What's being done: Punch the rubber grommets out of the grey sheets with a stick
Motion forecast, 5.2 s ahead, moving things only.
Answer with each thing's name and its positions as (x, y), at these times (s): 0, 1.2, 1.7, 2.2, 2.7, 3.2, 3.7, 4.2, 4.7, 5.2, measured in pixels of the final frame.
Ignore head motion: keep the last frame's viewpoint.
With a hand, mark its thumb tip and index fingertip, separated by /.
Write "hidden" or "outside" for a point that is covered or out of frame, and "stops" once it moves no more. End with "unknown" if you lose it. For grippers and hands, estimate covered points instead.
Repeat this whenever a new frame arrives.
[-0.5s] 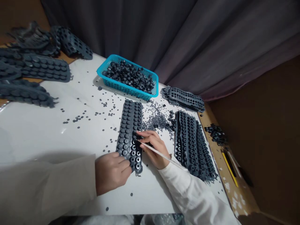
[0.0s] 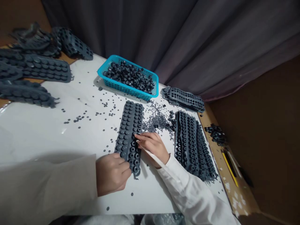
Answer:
thin white stick: (158, 161) (160, 151) (156, 151) (162, 146) (163, 143) (159, 149) (154, 150) (159, 143) (162, 138) (155, 142)
left hand: (126, 169)/(121, 177) (125, 170)/(121, 178) (125, 167)/(121, 176) (126, 168)/(122, 177) (125, 172)/(122, 179) (128, 171)/(123, 179) (123, 174)/(123, 179) stops
right hand: (138, 145)/(137, 146) (140, 138)/(139, 137) (141, 131)/(139, 131) (144, 132)/(141, 133) (147, 127)/(144, 127) (141, 135)/(140, 135) (143, 129)/(139, 128) (141, 130)/(140, 130) (147, 123)/(145, 122) (141, 124)/(139, 123)

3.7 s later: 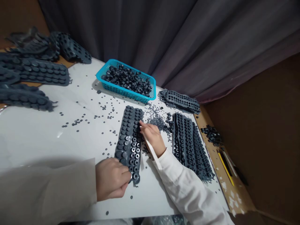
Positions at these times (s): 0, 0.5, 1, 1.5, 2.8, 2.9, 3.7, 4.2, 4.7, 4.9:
thin white stick: (153, 152) (157, 144) (160, 140) (154, 143) (156, 134) (156, 136) (157, 129) (159, 125) (156, 127) (155, 123)
right hand: (142, 131)/(138, 131) (140, 133)/(139, 133) (146, 125)/(144, 125) (140, 126)/(137, 126) (141, 125)/(139, 124) (141, 125)/(139, 125) (143, 121)/(141, 120) (147, 114)/(145, 114) (144, 116)/(142, 117) (147, 112)/(145, 113)

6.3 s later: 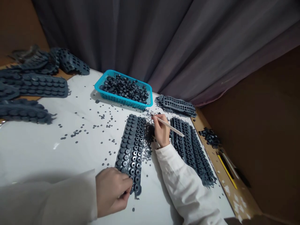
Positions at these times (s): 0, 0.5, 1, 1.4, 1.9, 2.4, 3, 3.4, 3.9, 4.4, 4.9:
thin white stick: (170, 126) (174, 125) (164, 129) (164, 129) (163, 130) (162, 133) (162, 132) (163, 133) (168, 133) (176, 149) (155, 224)
left hand: (122, 193)/(125, 195) (136, 123)/(137, 121) (139, 121)/(139, 120) (140, 120)/(139, 120) (140, 120)/(139, 121) (140, 120)/(139, 121) (140, 120)/(138, 121) (140, 120)/(139, 120) (140, 120)/(139, 119) (131, 161)/(125, 164) (106, 203)/(119, 194)
right hand: (155, 117)/(154, 119) (159, 118)/(159, 121) (149, 121)/(149, 121) (148, 122)/(147, 123) (147, 123)/(147, 123) (147, 123)/(144, 123) (147, 123)/(145, 123) (150, 122)/(148, 121) (153, 121)/(152, 122) (151, 131)/(151, 130) (127, 207)/(127, 204)

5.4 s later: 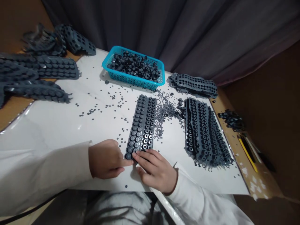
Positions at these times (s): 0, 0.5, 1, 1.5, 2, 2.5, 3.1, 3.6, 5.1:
thin white stick: (164, 202) (168, 183) (166, 189) (168, 175) (169, 165) (166, 167) (167, 166) (170, 157) (170, 152)
right hand: (137, 167)/(137, 172) (141, 163)/(142, 162) (142, 156)/(140, 159) (141, 157)/(142, 156) (147, 143)/(146, 145) (141, 149)/(142, 148) (146, 140)/(144, 141) (143, 143)/(143, 143) (146, 136)/(145, 137)

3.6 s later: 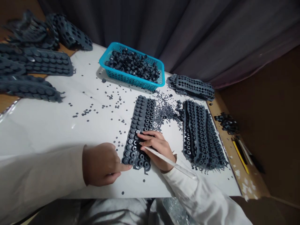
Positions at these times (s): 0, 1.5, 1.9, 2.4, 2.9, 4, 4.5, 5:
thin white stick: (169, 162) (170, 157) (164, 162) (168, 156) (163, 160) (169, 145) (163, 152) (168, 140)
right hand: (141, 147)/(141, 147) (145, 140)/(144, 141) (142, 139)/(140, 141) (142, 141)/(142, 141) (144, 132)/(144, 134) (146, 131)/(145, 132) (143, 133)/(141, 135) (146, 126)/(145, 127)

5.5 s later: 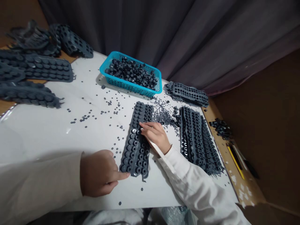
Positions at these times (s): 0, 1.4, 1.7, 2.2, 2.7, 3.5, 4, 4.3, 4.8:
thin white stick: (160, 153) (162, 134) (159, 137) (162, 131) (158, 133) (160, 134) (162, 125) (161, 125) (157, 127)
right hand: (142, 133)/(140, 134) (143, 125)/(142, 126) (144, 121)/(142, 123) (143, 122)/(142, 122) (145, 116)/(143, 117) (141, 123)/(141, 123) (146, 114)/(144, 115) (143, 117)/(142, 118) (146, 112)/(143, 113)

